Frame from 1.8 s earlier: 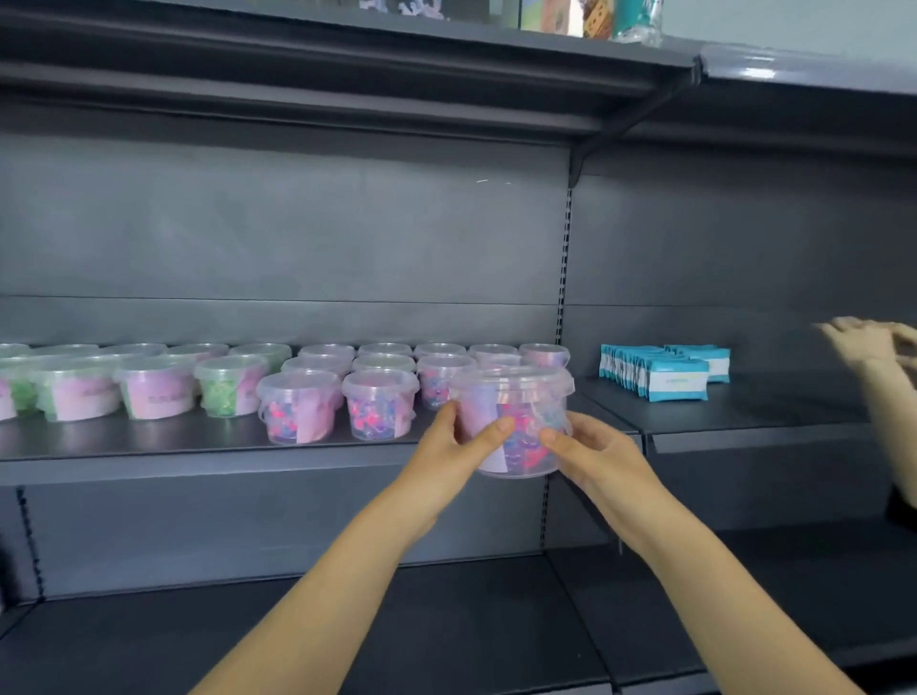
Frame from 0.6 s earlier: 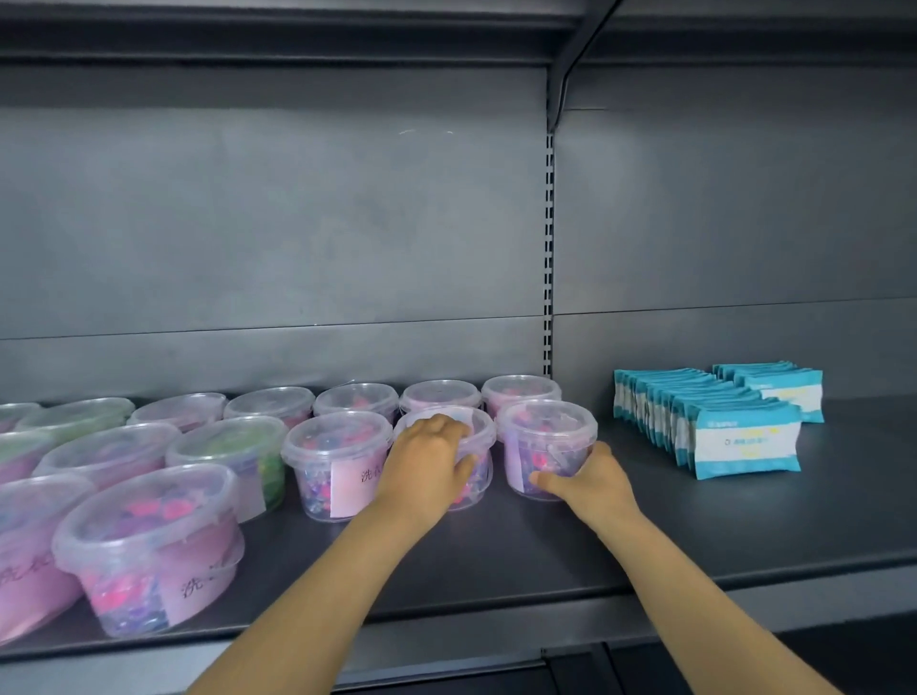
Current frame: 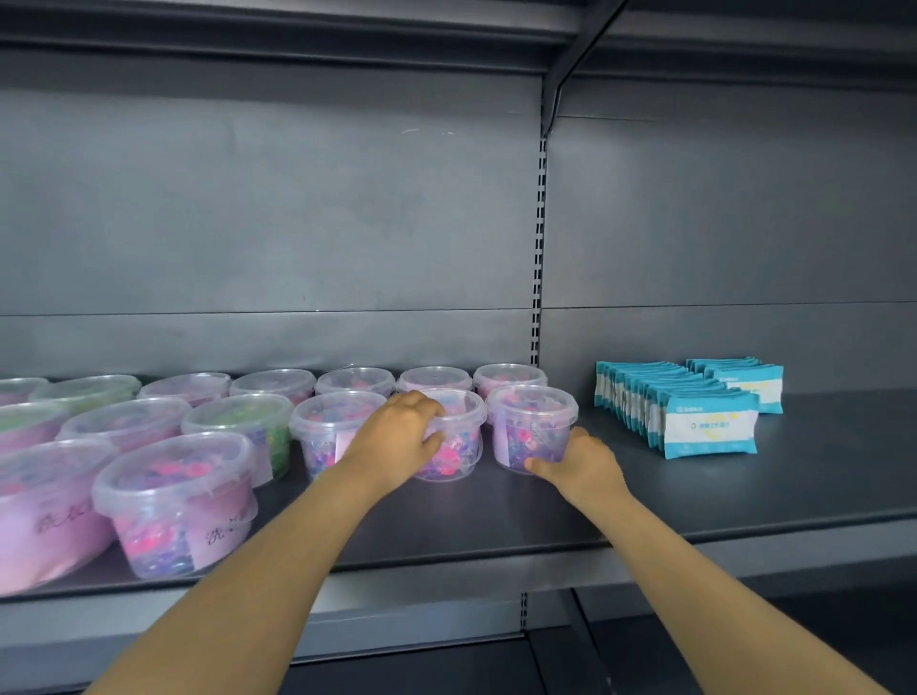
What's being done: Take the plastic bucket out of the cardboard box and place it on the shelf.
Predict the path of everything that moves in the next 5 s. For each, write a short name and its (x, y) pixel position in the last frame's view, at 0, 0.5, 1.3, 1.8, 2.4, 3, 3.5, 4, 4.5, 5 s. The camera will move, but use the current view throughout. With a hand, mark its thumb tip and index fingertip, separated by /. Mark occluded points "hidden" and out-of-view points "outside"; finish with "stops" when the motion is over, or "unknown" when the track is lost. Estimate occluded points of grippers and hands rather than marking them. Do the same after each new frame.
left hand: (438, 430)/(438, 406) (173, 491)/(187, 437) unknown
right hand: (519, 463)/(553, 447) (363, 546)/(404, 494) unknown

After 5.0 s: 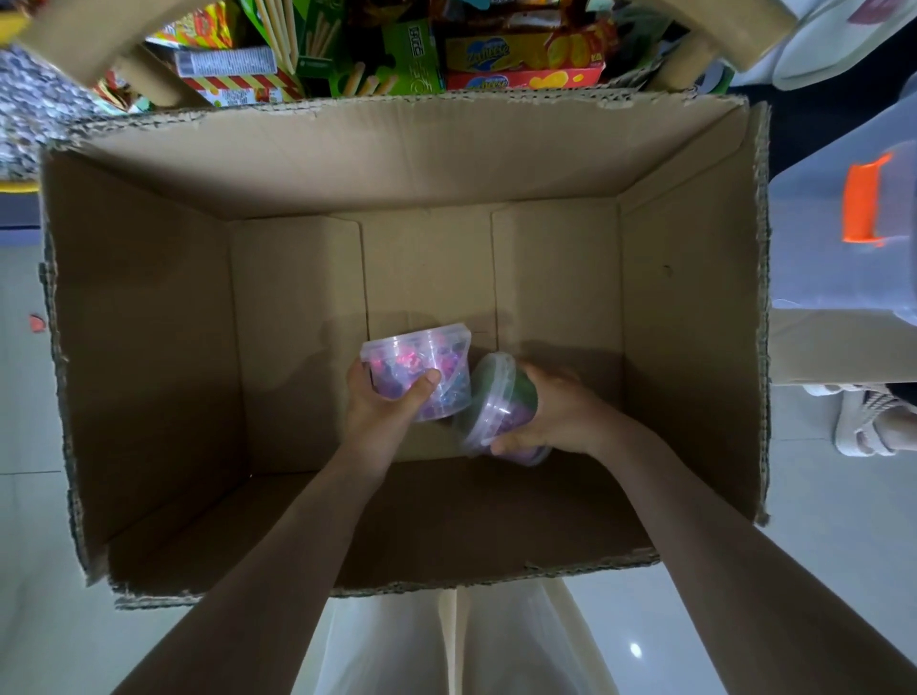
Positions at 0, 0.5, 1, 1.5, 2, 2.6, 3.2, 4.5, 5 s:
clear bucket of pink and blue pods: (418, 373) (391, 374) (209, 481) hidden hidden hidden hidden hidden hidden
clear bucket of green pods with pink label: (506, 408) (508, 402) (585, 396) hidden hidden hidden hidden hidden hidden
left hand: (445, 374)/(394, 349) (405, 380)/(361, 358) (181, 590)/(153, 419) unknown
right hand: (485, 453)/(496, 366) (502, 419)/(513, 379) (616, 424)/(624, 390) unknown

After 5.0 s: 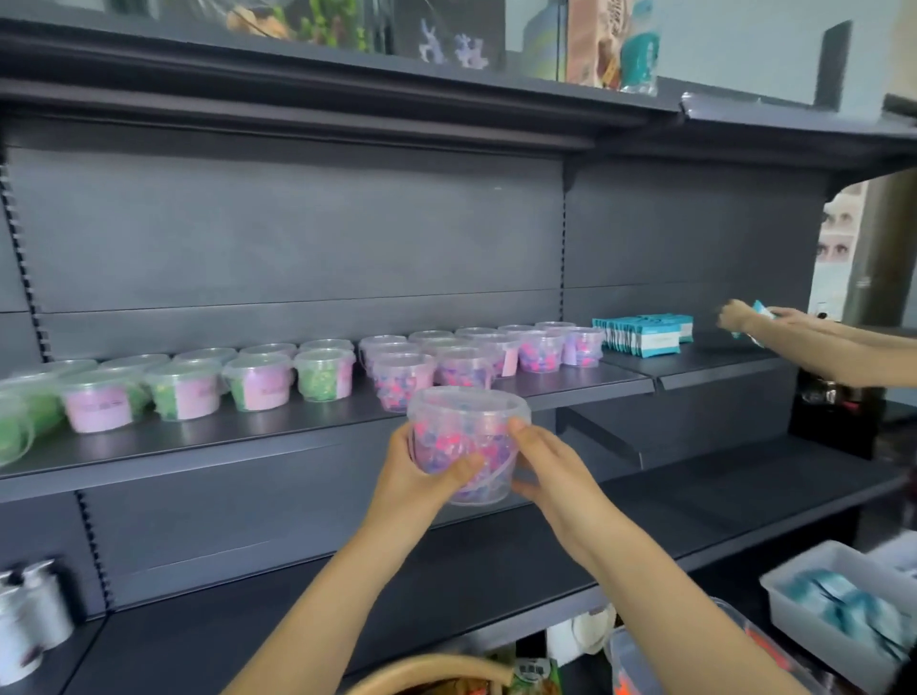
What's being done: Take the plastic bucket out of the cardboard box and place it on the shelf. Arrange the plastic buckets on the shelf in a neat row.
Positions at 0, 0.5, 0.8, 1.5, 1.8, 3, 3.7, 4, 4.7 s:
clear bucket of pink and blue pods: (467, 443) (526, 356) (528, 338) (539, 351) stops
clear bucket of green pods with pink label: hidden (446, 346) (446, 346) (446, 346) (446, 346) (451, 346) (450, 346) (451, 345) (451, 311)
left hand: (483, 457)/(451, 424) (533, 373)/(503, 355) (531, 354)/(510, 339) (528, 369)/(511, 359) (510, 341)/(504, 345) (436, 356)/(435, 347) (439, 358)/(439, 346) (442, 346)/(437, 342) (440, 307)/(426, 302)
right hand: (510, 418)/(489, 426) (543, 345)/(532, 349) (543, 334)/(535, 333) (541, 350)/(534, 347) (537, 353)/(540, 339) (493, 365)/(487, 350) (493, 364)/(488, 351) (493, 364)/(487, 350) (489, 357)/(483, 343)

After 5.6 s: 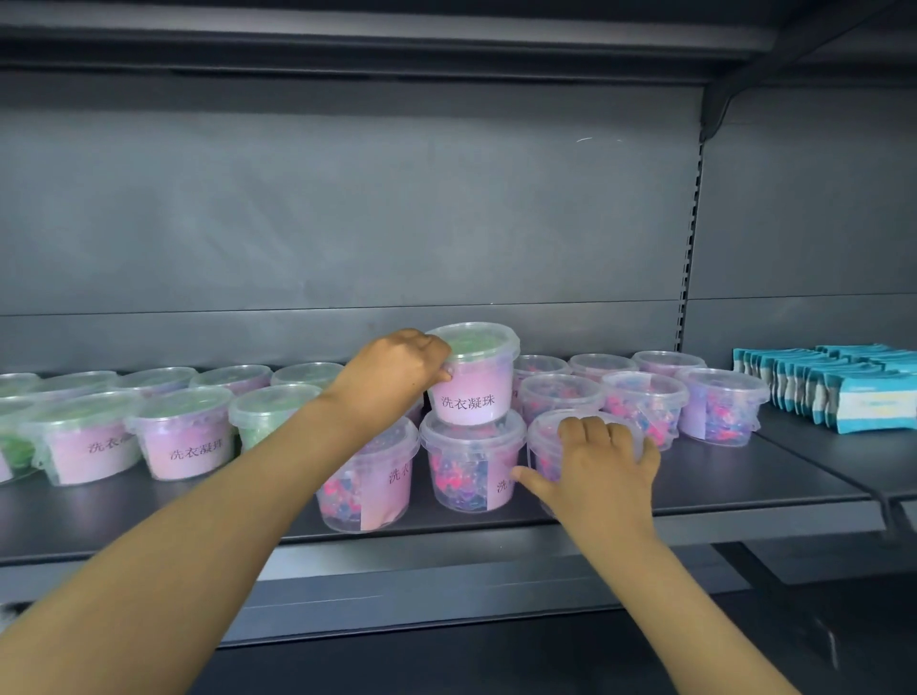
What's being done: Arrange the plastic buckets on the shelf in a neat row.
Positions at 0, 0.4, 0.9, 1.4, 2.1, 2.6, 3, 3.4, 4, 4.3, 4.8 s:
clear bucket of pink and blue pods: (580, 459) (595, 462) (595, 462) (586, 460) (475, 463) stops
clear bucket of green pods with pink label: (471, 373) (461, 359) (404, 363) (366, 389) (365, 387) (374, 394) outside hidden outside outside outside
clear bucket of pink and blue pods: (473, 461) (469, 458) (472, 416) (460, 406) (460, 406) (460, 406) (460, 406) (460, 406) hidden hidden hidden
left hand: (447, 373)/(429, 368) (430, 355)/(416, 348) (372, 359)/(361, 353) (342, 370)/(331, 364) (363, 390)/(346, 359) (360, 407)/(342, 364) outside unknown
right hand: (515, 464)/(566, 421) (481, 472)/(502, 447) (485, 409)/(491, 397) (524, 420)/(539, 410) (421, 458)/(441, 421) (420, 393)/(432, 363) outside/(266, 653) unknown

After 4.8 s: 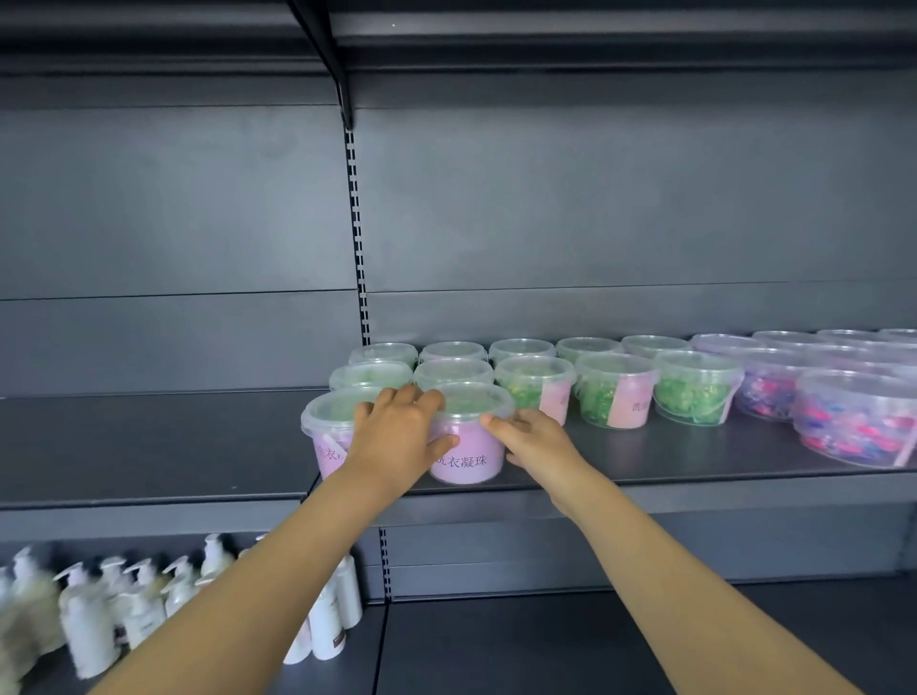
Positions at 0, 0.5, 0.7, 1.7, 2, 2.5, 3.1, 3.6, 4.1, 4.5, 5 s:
clear bucket of green pods with pink label: (337, 431) (337, 431) (337, 431) (376, 443) (377, 448) (371, 449) stops
clear bucket of green pods with pink label: (370, 380) (370, 380) (370, 380) (370, 380) (370, 380) (370, 380) (370, 380) (379, 392) (376, 391) (380, 398) (383, 397)
left hand: (455, 430)/(442, 397) (406, 432)/(404, 412) (368, 452)/(370, 430) (326, 423)/(357, 409) (340, 425)/(364, 413) (350, 430)/(368, 409) (349, 350)/(351, 352) (402, 375)/(417, 367) (397, 359)/(399, 373) (405, 385)/(407, 374) (410, 380)/(405, 365)
right hand: (480, 416)/(488, 418) (546, 464)/(550, 431) (551, 480)/(548, 442) (431, 423)/(438, 400) (420, 431)/(428, 402) (431, 431)/(426, 405) (437, 355)/(432, 346) (421, 378)/(422, 367) stops

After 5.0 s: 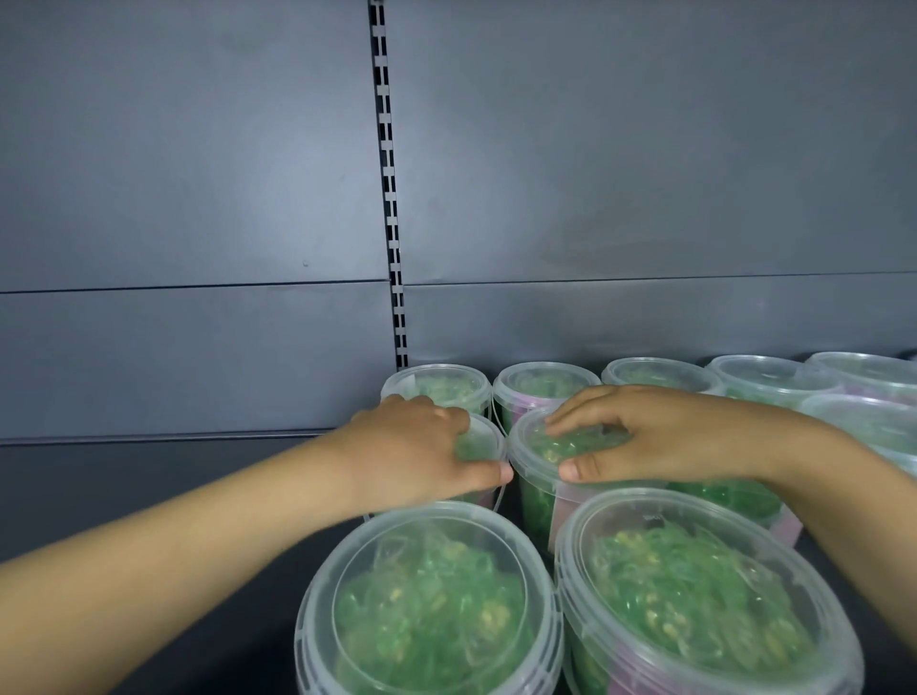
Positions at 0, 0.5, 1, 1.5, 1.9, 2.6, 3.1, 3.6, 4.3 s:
left hand: (513, 471)/(484, 422) (504, 477)/(483, 437) (436, 532)/(499, 453) (437, 554)/(498, 479) (467, 380)/(468, 374) (454, 389)/(475, 376) (478, 387)/(488, 368) (419, 408)/(455, 380) (450, 385)/(476, 384)
right hand: (553, 474)/(526, 432) (541, 457)/(525, 431) (616, 512)/(552, 454) (607, 537)/(554, 463) (555, 405)/(543, 391) (515, 391)/(506, 376) (516, 402)/(506, 368) (544, 394)/(513, 381) (546, 401)/(518, 385)

